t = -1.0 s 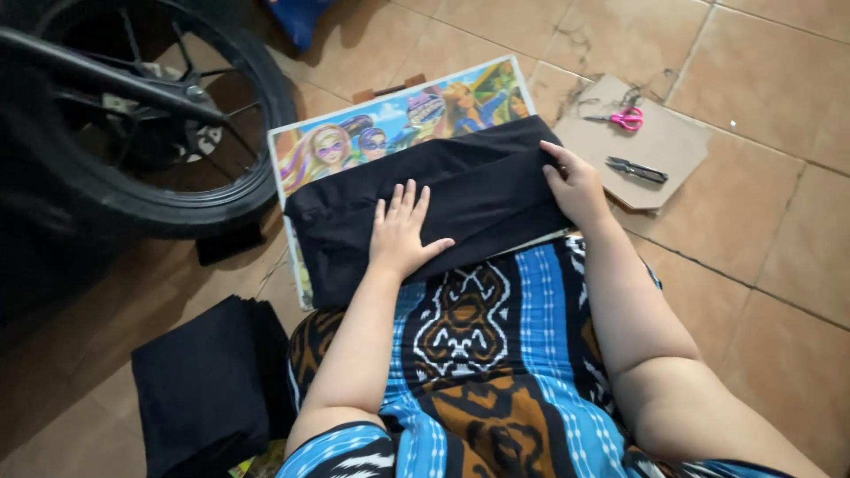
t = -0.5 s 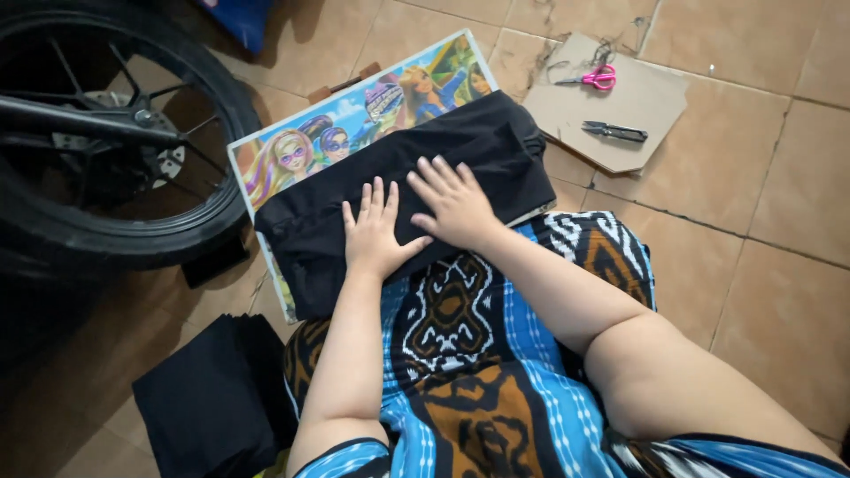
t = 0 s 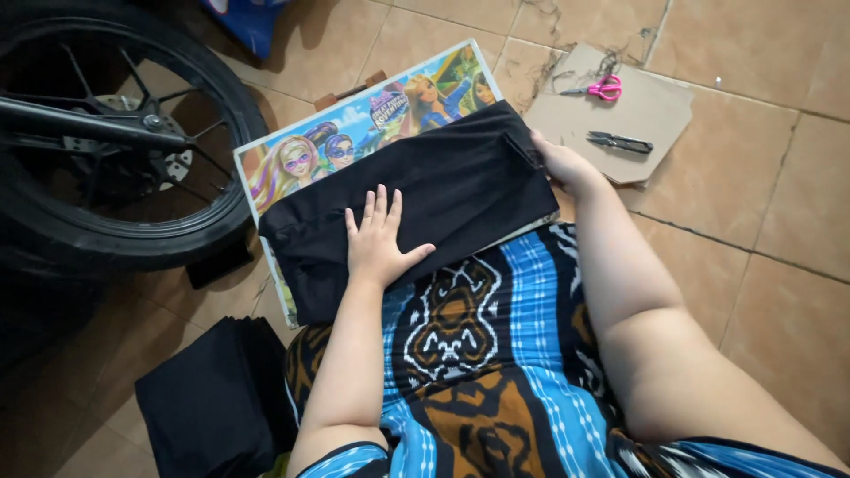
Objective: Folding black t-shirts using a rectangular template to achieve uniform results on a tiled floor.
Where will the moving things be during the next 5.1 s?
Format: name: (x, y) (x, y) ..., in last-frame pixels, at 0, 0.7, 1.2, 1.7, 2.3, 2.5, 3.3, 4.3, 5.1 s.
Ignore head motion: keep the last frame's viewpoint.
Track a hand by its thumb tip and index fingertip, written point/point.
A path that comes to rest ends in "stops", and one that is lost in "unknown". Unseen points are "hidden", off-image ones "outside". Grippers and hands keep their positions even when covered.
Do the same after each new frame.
black garment with a paper tag: (409, 207) (406, 209) (396, 213) (397, 217) (393, 214) (383, 212) (381, 216) (403, 200) (414, 197)
left hand: (432, 249)/(399, 193) (400, 262)/(370, 206) (387, 264)/(358, 209) (383, 266)/(352, 211) (381, 268)/(350, 213) (381, 267)/(350, 211) (384, 267)/(352, 212) (401, 257)/(370, 202) (406, 159)/(439, 126)
right hand: (535, 128)/(532, 135) (569, 125)/(548, 144) (541, 148)/(539, 160) (520, 145)/(540, 128) (429, 199)/(429, 156) (486, 143)/(507, 112) (484, 140)/(518, 128) (521, 124)/(515, 105) (490, 137)/(477, 97)

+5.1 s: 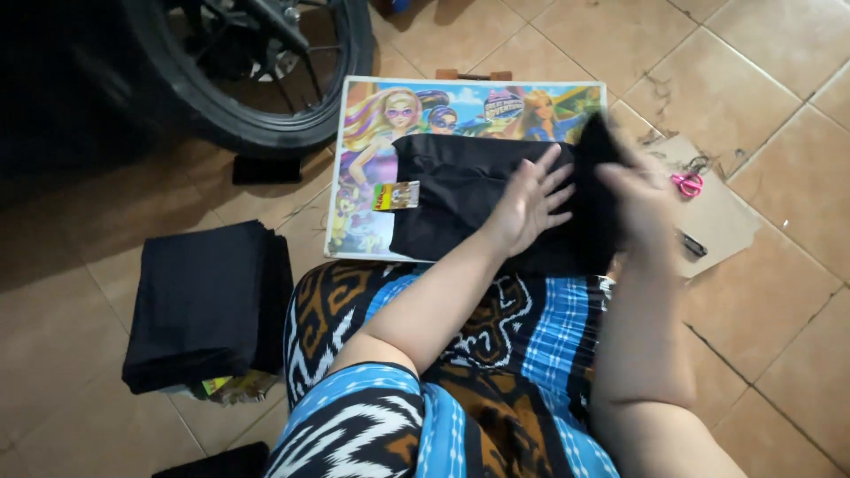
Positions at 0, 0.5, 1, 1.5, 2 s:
black garment with a paper tag: (502, 199) (461, 203) (451, 203) (451, 200) (457, 198)
left hand: (524, 161)/(554, 148) (417, 184)/(416, 159) (393, 200)/(385, 153) (477, 179)/(476, 149) (446, 179)/(426, 145)
right hand: (603, 180)/(608, 140) (483, 204)/(482, 171) (465, 218)/(473, 180) (473, 219)/(475, 184) (501, 168)/(514, 138)

